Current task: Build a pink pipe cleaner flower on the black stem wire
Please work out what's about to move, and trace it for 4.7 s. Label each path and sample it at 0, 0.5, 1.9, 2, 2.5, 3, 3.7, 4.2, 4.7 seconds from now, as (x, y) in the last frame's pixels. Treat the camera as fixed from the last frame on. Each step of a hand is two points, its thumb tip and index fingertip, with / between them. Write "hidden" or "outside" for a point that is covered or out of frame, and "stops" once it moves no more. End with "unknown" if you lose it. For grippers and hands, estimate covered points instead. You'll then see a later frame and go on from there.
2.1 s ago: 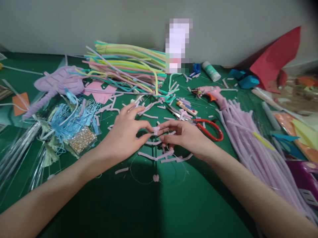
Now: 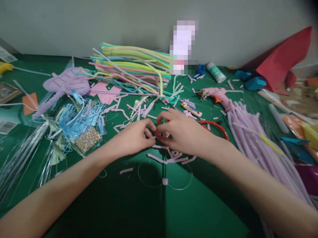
black stem with wire loops and pink pipe cleaners: (165, 159) (164, 158) (164, 158) (163, 157) (164, 156) (164, 157) (165, 157) (163, 155) (164, 151)
left hand: (154, 142)/(155, 135) (157, 138)/(157, 130) (158, 133)/(154, 129) (156, 132)/(154, 129) (155, 132)/(152, 131) (151, 138)/(152, 133) (154, 137)/(153, 135) (165, 141)/(163, 129) (157, 128)/(154, 131)
right hand: (159, 135)/(160, 139) (170, 136)/(169, 134) (162, 138)/(162, 133) (158, 138)/(158, 133) (160, 132)/(160, 128) (160, 137)/(159, 138) (169, 136)/(167, 137) (173, 136)/(168, 132) (173, 132)/(172, 135)

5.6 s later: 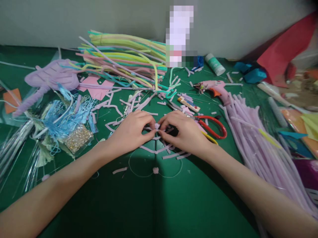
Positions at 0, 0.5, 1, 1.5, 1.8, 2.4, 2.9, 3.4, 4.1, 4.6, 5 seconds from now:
black stem with wire loops and pink pipe cleaners: (156, 149) (157, 151) (159, 155) (160, 158) (159, 159) (157, 159) (158, 157) (157, 157) (154, 156) stops
left hand: (155, 130)/(153, 132) (158, 129)/(153, 131) (159, 129)/(156, 127) (159, 128)/(154, 124) (158, 125)/(152, 123) (159, 125)/(150, 123) (157, 124)/(151, 122) (158, 129)/(156, 124) (159, 130)/(154, 125) (158, 129)/(155, 125) (158, 123)/(156, 124)
right hand: (161, 132)/(164, 133) (162, 130)/(164, 132) (164, 129)/(163, 124) (164, 128)/(163, 123) (163, 128)/(163, 122) (161, 126)/(164, 128) (161, 124)/(161, 124) (170, 132)/(165, 124) (170, 128)/(163, 134) (160, 138)/(158, 136) (159, 133)/(163, 126)

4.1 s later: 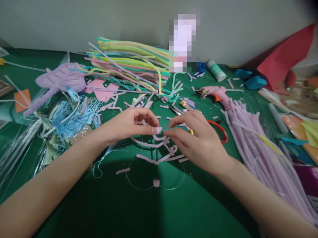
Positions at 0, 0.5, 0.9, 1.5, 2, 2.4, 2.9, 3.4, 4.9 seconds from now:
black stem with wire loops and pink pipe cleaners: (157, 157) (158, 159) (158, 159) (166, 158) (166, 158) (166, 159) (166, 160) (166, 159) (161, 158)
left hand: (163, 132)/(158, 127) (162, 132)/(159, 127) (162, 125)/(160, 126) (156, 124)/(153, 125) (159, 125)/(157, 126) (163, 133)/(161, 133) (162, 134)/(159, 130) (166, 135)/(163, 129) (161, 135)/(161, 127)
right hand: (173, 131)/(166, 136) (164, 140)/(162, 138) (163, 135)/(166, 128) (164, 140)/(160, 126) (162, 140)/(159, 128) (163, 141)/(158, 130) (163, 144)/(158, 127) (165, 144)/(159, 127) (165, 137)/(158, 125)

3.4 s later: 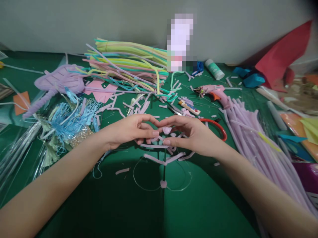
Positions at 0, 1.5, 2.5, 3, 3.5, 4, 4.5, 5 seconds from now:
black stem with wire loops and pink pipe cleaners: (165, 159) (160, 158) (161, 160) (163, 161) (164, 160) (162, 157) (158, 159) (158, 158)
left hand: (164, 135)/(161, 129) (160, 134)/(159, 127) (162, 131)/(155, 129) (171, 136)/(166, 132) (172, 131)/(167, 133) (165, 131)/(163, 134) (165, 129)/(164, 133) (163, 132)/(163, 123)
right hand: (163, 144)/(157, 127) (164, 136)/(157, 125) (168, 128)/(167, 135) (169, 128)/(166, 133) (170, 124)/(171, 129) (173, 120)/(173, 127) (166, 134)/(163, 133) (161, 136)/(159, 130)

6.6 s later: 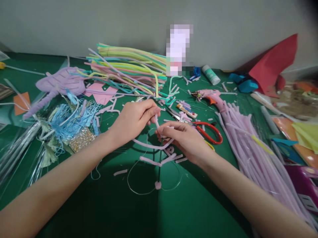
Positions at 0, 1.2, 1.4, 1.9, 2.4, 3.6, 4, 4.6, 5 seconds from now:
black stem with wire loops and pink pipe cleaners: (160, 159) (158, 159) (158, 159) (157, 160) (156, 160) (155, 158) (148, 158) (156, 156) (159, 154)
left hand: (160, 108)/(157, 121) (161, 125)/(153, 135) (160, 129)/(154, 136) (159, 129)/(153, 137) (156, 130)/(154, 134) (154, 134)/(155, 130) (158, 135)/(154, 137) (157, 147)/(158, 131) (155, 139)/(161, 121)
right hand: (157, 129)/(156, 133) (160, 135)/(161, 132) (158, 139)/(161, 133) (158, 138)/(161, 132) (157, 139)/(159, 132) (163, 138)/(159, 131) (165, 132)/(160, 133) (165, 129)/(165, 132) (169, 123)/(162, 130)

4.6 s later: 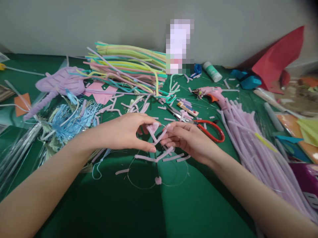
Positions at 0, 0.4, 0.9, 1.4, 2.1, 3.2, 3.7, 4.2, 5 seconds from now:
black stem with wire loops and pink pipe cleaners: (157, 155) (160, 154) (161, 156) (163, 157) (164, 157) (163, 157) (165, 153) (166, 158) (160, 162)
left hand: (158, 146)/(159, 130) (155, 138)/(161, 120) (155, 133)/(157, 129) (161, 135)/(162, 128) (164, 134)/(163, 132) (163, 135)/(162, 126) (159, 118)/(157, 117) (151, 130)/(147, 137) (148, 122)/(145, 129)
right hand: (166, 128)/(166, 131) (169, 122)/(163, 129) (164, 129)/(164, 130) (172, 121)/(167, 131) (165, 130)/(169, 133) (169, 130)/(165, 127) (160, 131)/(161, 131) (160, 124)/(158, 133) (152, 133)/(152, 139)

